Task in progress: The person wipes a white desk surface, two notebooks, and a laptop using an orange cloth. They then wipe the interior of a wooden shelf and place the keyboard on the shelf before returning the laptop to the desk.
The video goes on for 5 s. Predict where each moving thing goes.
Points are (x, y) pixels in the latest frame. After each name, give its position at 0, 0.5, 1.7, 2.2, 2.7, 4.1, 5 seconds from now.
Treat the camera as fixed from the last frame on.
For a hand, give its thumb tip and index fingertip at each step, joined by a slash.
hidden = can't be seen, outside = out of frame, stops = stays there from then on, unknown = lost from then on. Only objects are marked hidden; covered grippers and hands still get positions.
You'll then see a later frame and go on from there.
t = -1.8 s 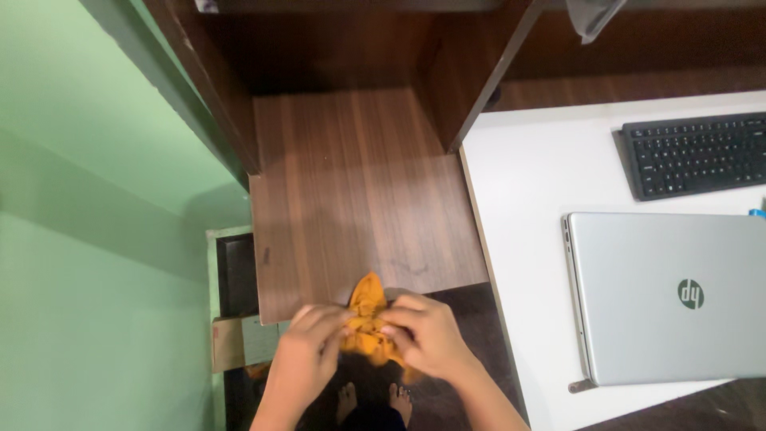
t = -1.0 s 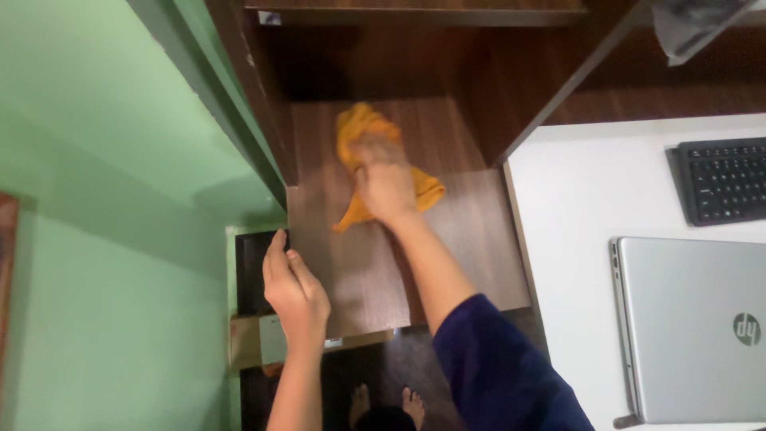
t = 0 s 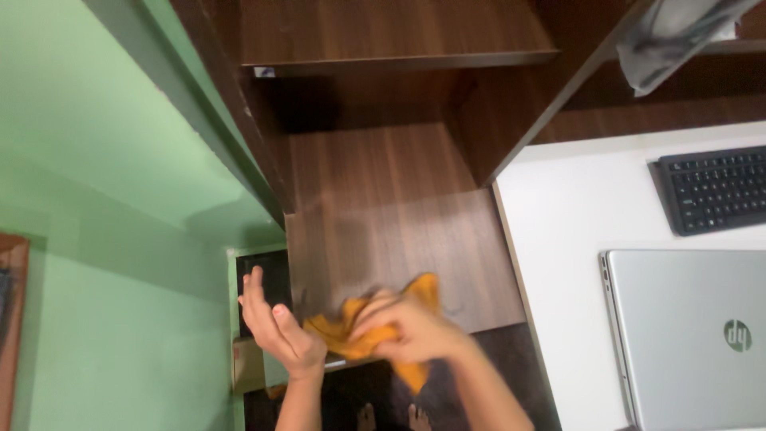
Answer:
orange cloth: (373, 333) (426, 165) (334, 179) (392, 324) (473, 236) (464, 363) (454, 236)
left hand: (280, 301)/(257, 270) (346, 240)/(316, 210) (330, 226)/(305, 192) (357, 340)/(344, 299) (421, 295)/(415, 277) (424, 382)/(416, 347) (395, 289)/(377, 252)
right hand: (382, 351)/(360, 339) (420, 170)/(444, 147) (317, 205)/(309, 182) (366, 354)/(351, 346) (487, 256)/(498, 231) (478, 366)/(454, 350) (425, 246)/(439, 210)

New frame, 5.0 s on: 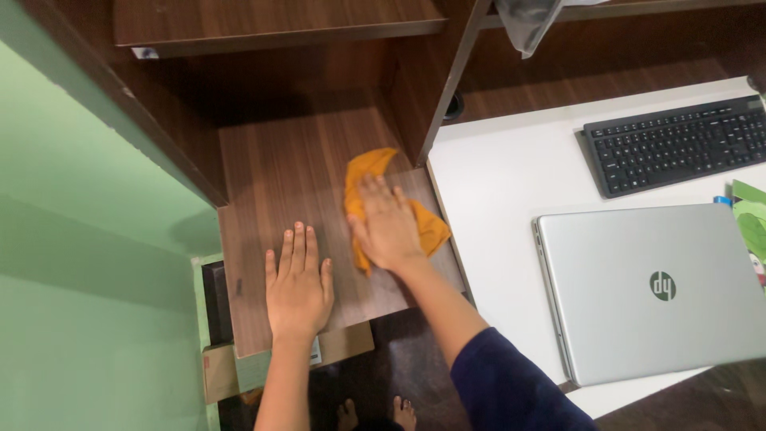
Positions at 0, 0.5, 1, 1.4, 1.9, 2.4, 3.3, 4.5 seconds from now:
orange cloth: (381, 204) (375, 255) (400, 186) (423, 260) (380, 253) (376, 260) (381, 245) (254, 218)
left hand: (326, 261)/(305, 227) (321, 259)/(302, 225) (318, 259)/(303, 226) (318, 260)/(303, 226) (319, 260)/(303, 226) (317, 258)/(302, 226) (293, 249)/(274, 225) (220, 247)/(194, 229)
right hand: (352, 216)/(363, 180) (344, 274)/(361, 234) (385, 189)/(403, 166) (408, 269)/(426, 276) (380, 204)/(407, 194) (385, 246)/(396, 204) (408, 249)/(389, 231) (268, 232)/(237, 214)

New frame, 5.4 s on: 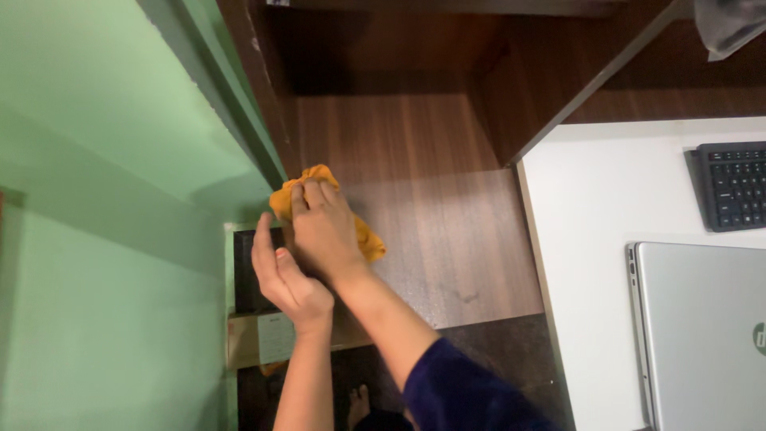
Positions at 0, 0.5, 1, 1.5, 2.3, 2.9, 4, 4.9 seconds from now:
orange cloth: (317, 201) (384, 184) (361, 153) (368, 164) (455, 192) (493, 222) (478, 269) (406, 287)
left hand: (282, 254)/(266, 220) (329, 240)/(297, 204) (359, 240)/(319, 197) (348, 240)/(325, 205) (381, 239)/(349, 206) (387, 251)/(360, 215) (314, 288)/(285, 255) (234, 317)/(228, 279)
right hand: (289, 214)/(296, 180) (363, 185)/(393, 160) (299, 102)/(306, 103) (355, 171)/(352, 151) (447, 195)/(465, 168) (476, 231)/(478, 209) (472, 259)/(489, 239) (408, 273)/(416, 247)

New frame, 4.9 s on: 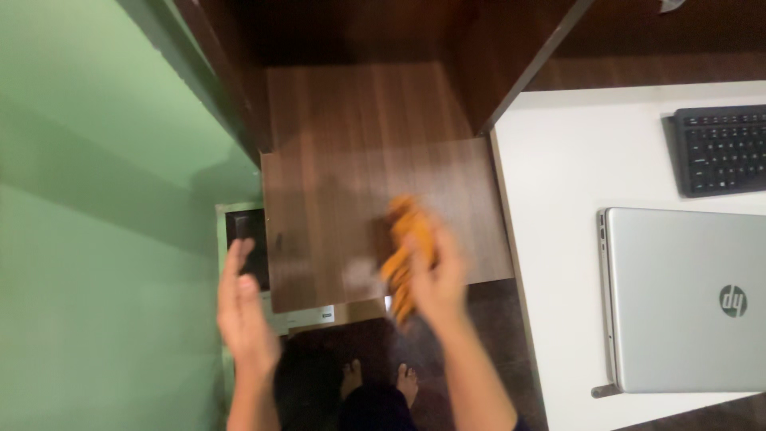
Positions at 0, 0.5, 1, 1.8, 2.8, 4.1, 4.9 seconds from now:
orange cloth: (407, 254) (292, 195) (344, 343) outside outside outside outside
silver HP laptop: (722, 300) (722, 300) (722, 300) (722, 300) (722, 300) (740, 292) (717, 297)
left hand: (242, 277)/(235, 243) (245, 272)/(234, 245) (336, 365)/(331, 339) outside/(576, 424) (540, 401)/(540, 353) (675, 300)/(626, 266) (648, 285)/(605, 277)
right hand: (409, 239)/(417, 215) (281, 218)/(264, 187) (351, 367)/(334, 362) outside outside outside outside

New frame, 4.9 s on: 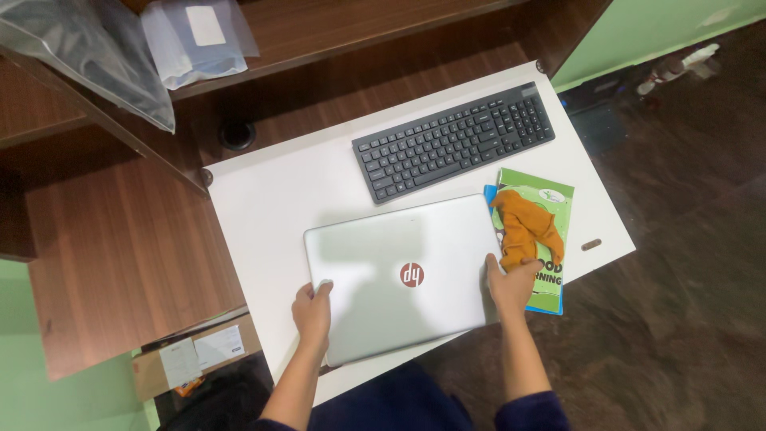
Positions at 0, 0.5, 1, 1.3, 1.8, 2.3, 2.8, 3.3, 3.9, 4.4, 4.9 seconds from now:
silver HP laptop: (410, 275) (373, 278) (366, 283) (367, 285) (366, 281) (366, 281) (364, 283) (365, 281) (385, 262) stops
black keyboard: (456, 142) (456, 142) (456, 142) (456, 142) (456, 142) (456, 142) (456, 142) (456, 142) (456, 142) (459, 160) (455, 150)
left hand: (327, 284)/(315, 284) (288, 289)/(267, 298) (288, 298)/(264, 307) (296, 304)/(268, 308) (368, 300)/(356, 263) (280, 298)/(236, 288) (289, 298)/(260, 309) (324, 282)/(278, 266) (386, 204)/(359, 188) (399, 170)/(385, 187) (376, 156)/(355, 161)
right hand: (489, 256)/(526, 259) (454, 257)/(488, 255) (444, 261)/(462, 263) (443, 259)/(457, 266) (362, 292)/(363, 260) (452, 249)/(467, 235) (440, 248)/(453, 249) (439, 251)/(452, 256) (510, 181)/(514, 182) (545, 135)/(570, 132) (573, 123)/(564, 122)

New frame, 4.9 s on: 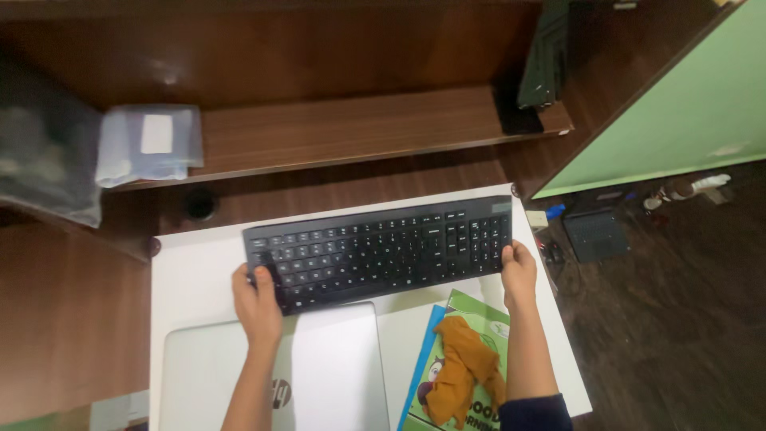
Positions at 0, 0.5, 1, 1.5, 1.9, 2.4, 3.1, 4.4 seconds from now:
black keyboard: (381, 254) (322, 148) (300, 85) (298, 81) (301, 77) (301, 78) (294, 82) (293, 60)
left hand: (262, 269)/(251, 264) (168, 135)/(166, 148) (137, 81)/(123, 82) (144, 75)/(119, 78) (135, 78)/(120, 70) (159, 81)/(109, 74) (152, 124)/(108, 87) (293, 175)/(251, 127)
right hand: (506, 246)/(500, 242) (471, 149)/(476, 140) (449, 104)/(468, 82) (442, 88)/(460, 68) (447, 76)/(462, 66) (440, 74)/(473, 64) (418, 79)/(454, 58) (414, 103)/(465, 78)

